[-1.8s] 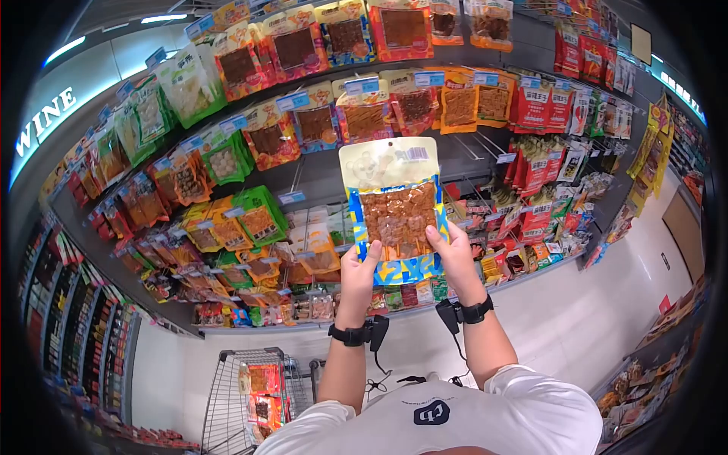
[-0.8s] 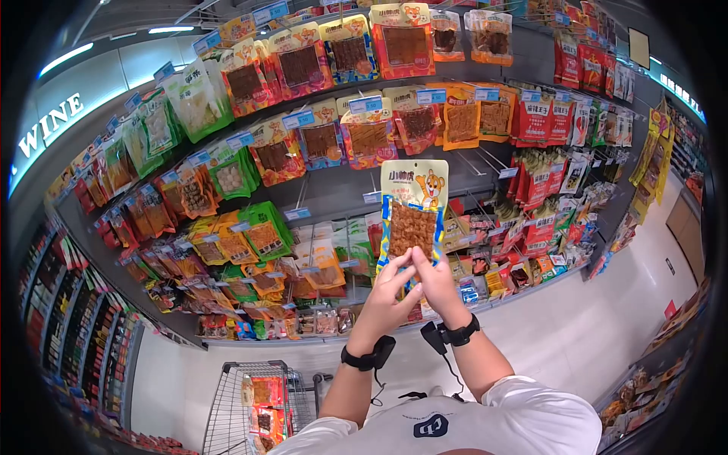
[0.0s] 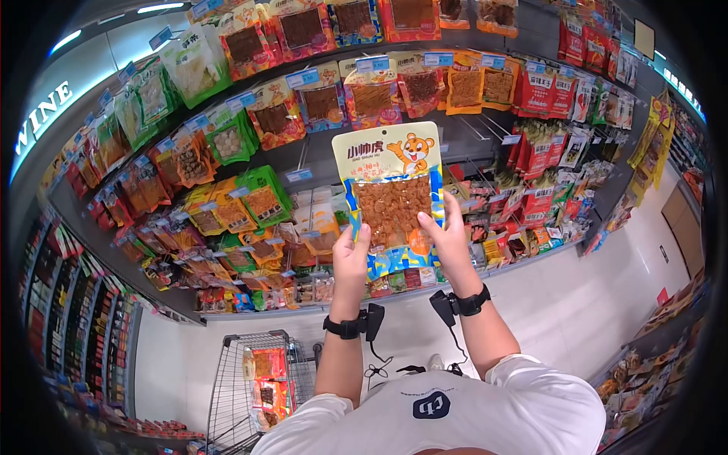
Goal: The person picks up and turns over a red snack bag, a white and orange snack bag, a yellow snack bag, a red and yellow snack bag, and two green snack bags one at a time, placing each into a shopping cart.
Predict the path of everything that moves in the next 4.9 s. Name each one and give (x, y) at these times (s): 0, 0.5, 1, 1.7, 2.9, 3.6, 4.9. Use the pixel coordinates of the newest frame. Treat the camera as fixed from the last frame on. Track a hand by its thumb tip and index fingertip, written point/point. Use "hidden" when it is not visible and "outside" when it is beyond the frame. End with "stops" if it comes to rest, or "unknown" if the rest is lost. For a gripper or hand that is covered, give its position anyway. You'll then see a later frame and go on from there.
blue and yellow snack bag: (391, 201) (358, 219) (282, 260) (203, 354) (274, 395) (263, 408) (258, 412)
left hand: (367, 228)/(376, 230) (329, 248)/(313, 236) (279, 282)/(270, 280) (220, 375)/(206, 366) (286, 402)/(286, 404) (273, 416)/(273, 423) (284, 413)/(289, 420)
right hand: (424, 212)/(430, 196) (387, 216)/(379, 211) (307, 248)/(295, 246) (207, 347)/(207, 347) (285, 384)/(285, 383) (271, 399)/(271, 396) (327, 343)/(321, 334)

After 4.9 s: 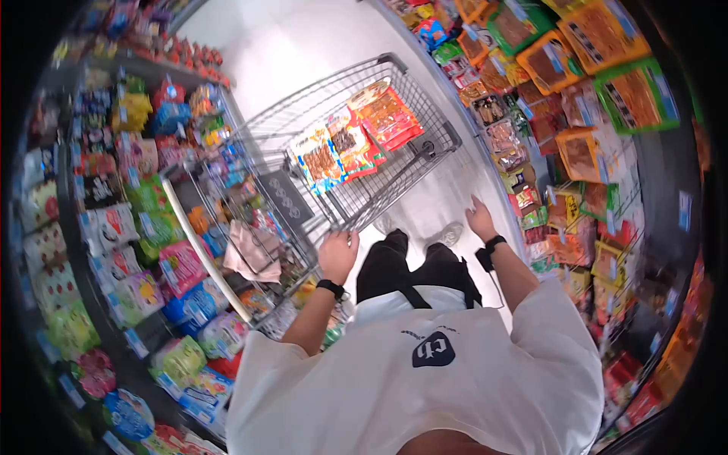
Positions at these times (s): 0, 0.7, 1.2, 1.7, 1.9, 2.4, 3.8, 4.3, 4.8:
left hand: (355, 232)/(348, 238) (391, 185)/(382, 175) (608, 199)/(607, 191) unknown
right hand: (467, 211)/(473, 194) (519, 298)/(513, 301) (601, 302)/(600, 298) unknown

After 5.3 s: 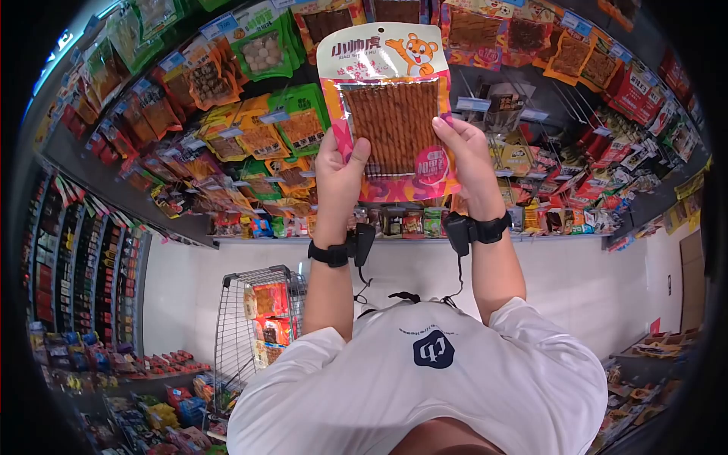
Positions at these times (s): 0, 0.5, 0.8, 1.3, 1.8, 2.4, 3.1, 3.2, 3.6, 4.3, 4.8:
pink and orange snack bag: (389, 116) (389, 119) (386, 120) (377, 112) (425, 101) (414, 110) (309, 166) (280, 175) (204, 263) (240, 342) (267, 334)
left hand: (367, 138)/(359, 118) (351, 134)/(354, 122) (347, 132)/(353, 122) (341, 129)/(352, 122) (365, 137)/(342, 115) (386, 139)/(385, 130) (307, 201)/(307, 196) (295, 217)/(286, 210) (212, 306)/(190, 303) (246, 356)/(245, 357) (273, 347)/(275, 346)
right hand: (438, 120)/(426, 119) (434, 121)/(425, 121) (435, 120)/(431, 118) (412, 139)/(424, 118) (452, 128)/(447, 110) (465, 131)/(447, 123) (364, 171)/(366, 151) (313, 213)/(315, 174) (220, 261)/(215, 256) (249, 332)/(243, 324) (271, 322)/(269, 317)

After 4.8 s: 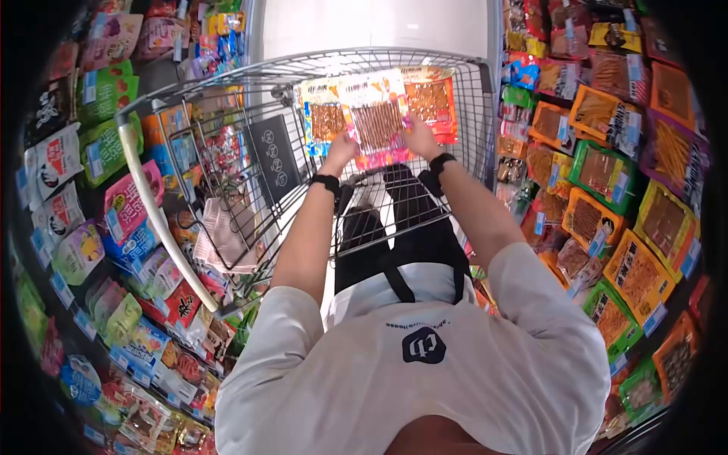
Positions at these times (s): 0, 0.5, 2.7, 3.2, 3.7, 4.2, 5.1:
pink and orange snack bag: (375, 121) (382, 29) stops
wire shopping cart: (313, 157) (312, 169) (539, 83) (540, 326) stops
left hand: (353, 135)/(353, 133) (336, 210)/(334, 198) (429, 105)/(414, 98) (550, 298)/(548, 294) unknown
right hand: (399, 129)/(405, 118) (407, 148)/(401, 144) (521, 327)/(524, 319) (538, 418)/(542, 412) outside unknown

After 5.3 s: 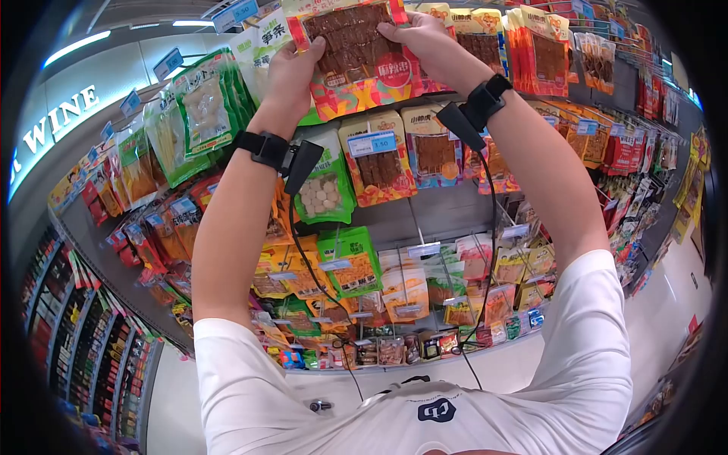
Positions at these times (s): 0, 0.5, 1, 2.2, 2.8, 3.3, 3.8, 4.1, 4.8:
red and yellow snack bag: (355, 45) (410, 220) (416, 271) (438, 261) (440, 260) (435, 266) (315, 304) (229, 346) (193, 422)
left hand: (322, 40)/(322, 38) (379, 220)/(378, 207) (393, 271)/(394, 261) (410, 275)/(418, 276) (408, 275)/(416, 285) (404, 277)/(416, 272) (304, 322)/(315, 324) (245, 373)/(238, 360) (199, 435)/(194, 437)
right hand: (380, 26)/(381, 26) (453, 199)/(437, 199) (450, 253)/(438, 253) (468, 268)/(459, 261) (470, 267)/(461, 261) (463, 268)/(452, 262) (346, 310)/(356, 282) (239, 346)/(239, 341) (198, 413)/(198, 409)

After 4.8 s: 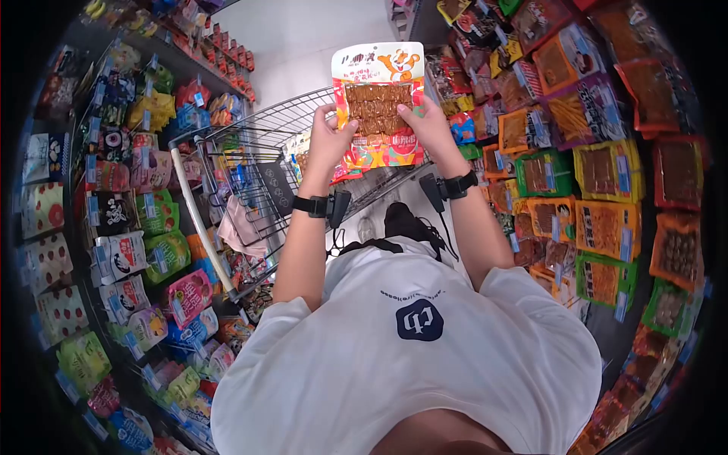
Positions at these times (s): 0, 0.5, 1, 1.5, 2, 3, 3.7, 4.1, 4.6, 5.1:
red and yellow snack bag: (379, 106) (372, 122) (369, 122) (375, 113) (375, 113) (375, 113) (375, 113) (375, 113) (375, 113) hidden
wire shopping cart: (284, 182) (284, 182) (284, 182) (284, 182) (297, 178) (313, 136) (401, 106) (401, 106) (401, 106) hidden
left hand: (357, 122)/(342, 108) (364, 141)/(359, 140) (361, 140)/(358, 140) (329, 148)/(331, 149) (317, 227)/(311, 233) (321, 208)/(314, 204) (417, 112)/(418, 100) (454, 131)/(457, 118) (608, 237)/(626, 228) unknown
right hand: (401, 106)/(402, 98) (383, 127)/(384, 125) (381, 126)/(387, 118) (386, 139)/(386, 135) (371, 191)/(371, 183) (471, 269)/(470, 270) (474, 275)/(471, 273) (500, 299)/(499, 297) (598, 389)/(602, 382) unknown

